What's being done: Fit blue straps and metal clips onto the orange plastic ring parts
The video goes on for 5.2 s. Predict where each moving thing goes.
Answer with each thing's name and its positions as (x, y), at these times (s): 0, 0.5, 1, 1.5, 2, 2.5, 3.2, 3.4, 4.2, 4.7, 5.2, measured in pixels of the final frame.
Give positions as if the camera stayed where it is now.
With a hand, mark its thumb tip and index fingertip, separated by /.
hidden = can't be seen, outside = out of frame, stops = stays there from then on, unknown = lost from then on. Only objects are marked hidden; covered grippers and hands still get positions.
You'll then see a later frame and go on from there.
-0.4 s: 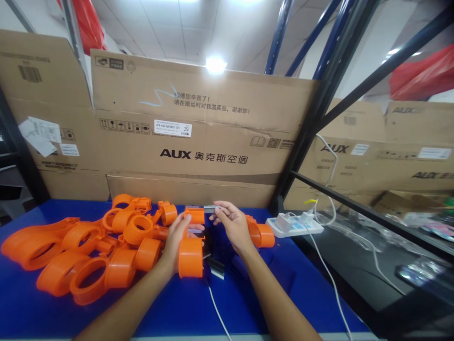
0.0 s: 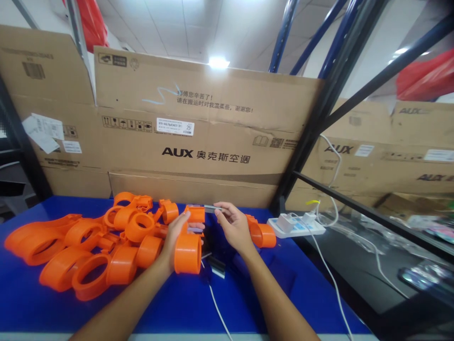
orange plastic ring part: (189, 246) (187, 244) (186, 243) (188, 244) (190, 246) (184, 242) (188, 244) (193, 249) (198, 256) (193, 257) (194, 259)
thin metal clip: (211, 207) (206, 208) (204, 203) (201, 204) (198, 206) (191, 203) (193, 204) (197, 207) hidden hidden hidden
black clip with metal edge: hidden hidden hidden hidden hidden (205, 242) (221, 203) (215, 205) (201, 215) (193, 216) (194, 217)
right hand: (216, 210)/(215, 205) (213, 212)/(212, 205) (216, 211)/(212, 204) (212, 214)/(208, 209) (210, 216)/(205, 212) (217, 241)/(203, 221) (219, 215)/(215, 204) (214, 217)/(210, 205) (208, 222)/(201, 213) (216, 223)/(212, 219) (209, 230)/(213, 227)

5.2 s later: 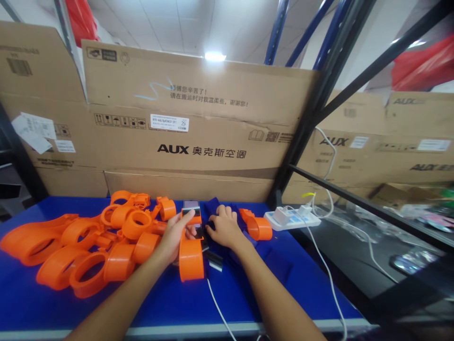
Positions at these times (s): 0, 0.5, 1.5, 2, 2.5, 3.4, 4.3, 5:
orange plastic ring part: (191, 253) (195, 251) (194, 250) (194, 249) (193, 253) (192, 259) (187, 243) (198, 239)
small blue plastic piece: (211, 224) (209, 209) (198, 224) (197, 221) (198, 221) (202, 216) hidden hidden
blue plastic strap: hidden hidden hidden hidden hidden hidden (227, 218) (195, 207)
left hand: (194, 209)/(192, 222) (197, 215)/(193, 220) (194, 214)/(191, 221) (193, 213)/(189, 222) (197, 217)/(195, 221) (205, 220)/(205, 210) (179, 203)/(191, 208) (184, 204)/(196, 203)
right hand: (207, 225)/(211, 222) (212, 206)/(213, 207) (202, 218)/(202, 218) (203, 218)/(199, 217) (207, 211)/(204, 207) (202, 213)/(204, 213) (228, 212)/(229, 215) (204, 214)/(205, 213)

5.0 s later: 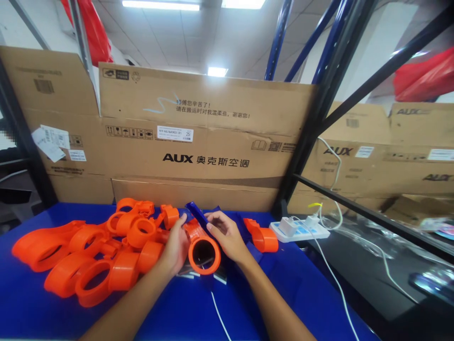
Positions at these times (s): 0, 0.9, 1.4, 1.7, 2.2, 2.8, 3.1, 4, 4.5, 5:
orange plastic ring part: (201, 249) (210, 231) (210, 232) (209, 233) (194, 219) (191, 219) (191, 219) (196, 222) (201, 212) (189, 201)
orange plastic ring part: (169, 216) (169, 216) (169, 216) (169, 216) (169, 216) (169, 216) (169, 216) (169, 216) (169, 218) (158, 195)
blue plastic strap: (199, 216) (210, 213) (206, 215) (209, 218) (204, 227) (203, 227) (203, 227) (193, 207) hidden hidden
left hand: (188, 213)/(200, 213) (191, 216)/(188, 210) (191, 218)/(187, 208) (190, 220)/(186, 205) (193, 218)/(185, 208) (191, 217)/(182, 211) (189, 215)/(183, 208) (189, 212)/(185, 204) (177, 223)/(179, 206) (167, 199)/(167, 189)
right hand: (208, 223)/(209, 222) (221, 217)/(215, 209) (215, 219)/(213, 211) (214, 224)/(213, 208) (206, 237)/(204, 213) (205, 237)/(205, 212) (205, 237)/(205, 211) (201, 233)/(202, 211) (211, 209)/(205, 212) (201, 196)/(198, 205)

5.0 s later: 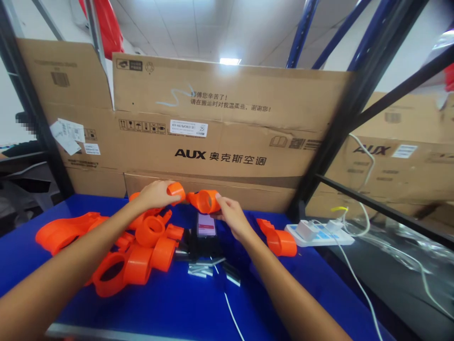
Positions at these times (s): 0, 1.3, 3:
orange plastic ring part: (204, 201) (184, 215) (184, 215)
orange plastic ring part: (172, 193) (220, 217) (201, 238)
left hand: (179, 196)/(178, 186) (220, 236)/(231, 201) (194, 208)/(205, 222)
right hand: (215, 194)/(211, 204) (224, 197)/(217, 198) (219, 264)/(216, 265)

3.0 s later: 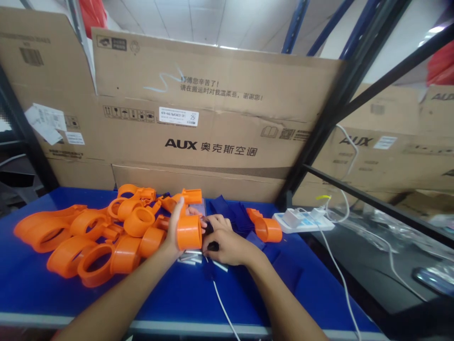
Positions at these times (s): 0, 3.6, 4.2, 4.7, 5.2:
orange plastic ring part: (189, 225) hidden (190, 230) (201, 238) (203, 243)
thin metal clip: hidden hidden (195, 193) (205, 200) hidden
black clip with metal edge: hidden hidden (213, 230) (225, 202) (211, 206)
right hand: (208, 251)/(205, 252) (214, 217)/(210, 204) (212, 238)/(204, 220) (225, 210)/(225, 194) (219, 214)/(215, 205)

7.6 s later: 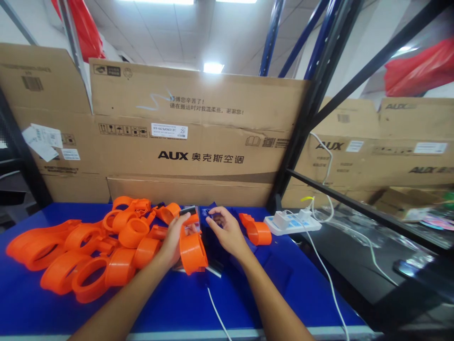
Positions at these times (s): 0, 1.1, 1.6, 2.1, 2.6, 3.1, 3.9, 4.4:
small blue plastic piece: (207, 215) (200, 228) stops
left hand: (191, 212)/(192, 221) (197, 218)/(195, 219) (197, 218)/(194, 218) (196, 218)/(193, 218) (196, 217)/(193, 217) (198, 217)/(194, 215) stops
right hand: (209, 218)/(210, 213) (204, 224)/(198, 211) (203, 225)/(198, 210) (203, 226)/(198, 209) (203, 226)/(199, 209) (203, 227)/(201, 207) (200, 226)/(197, 209) (202, 225)/(196, 213)

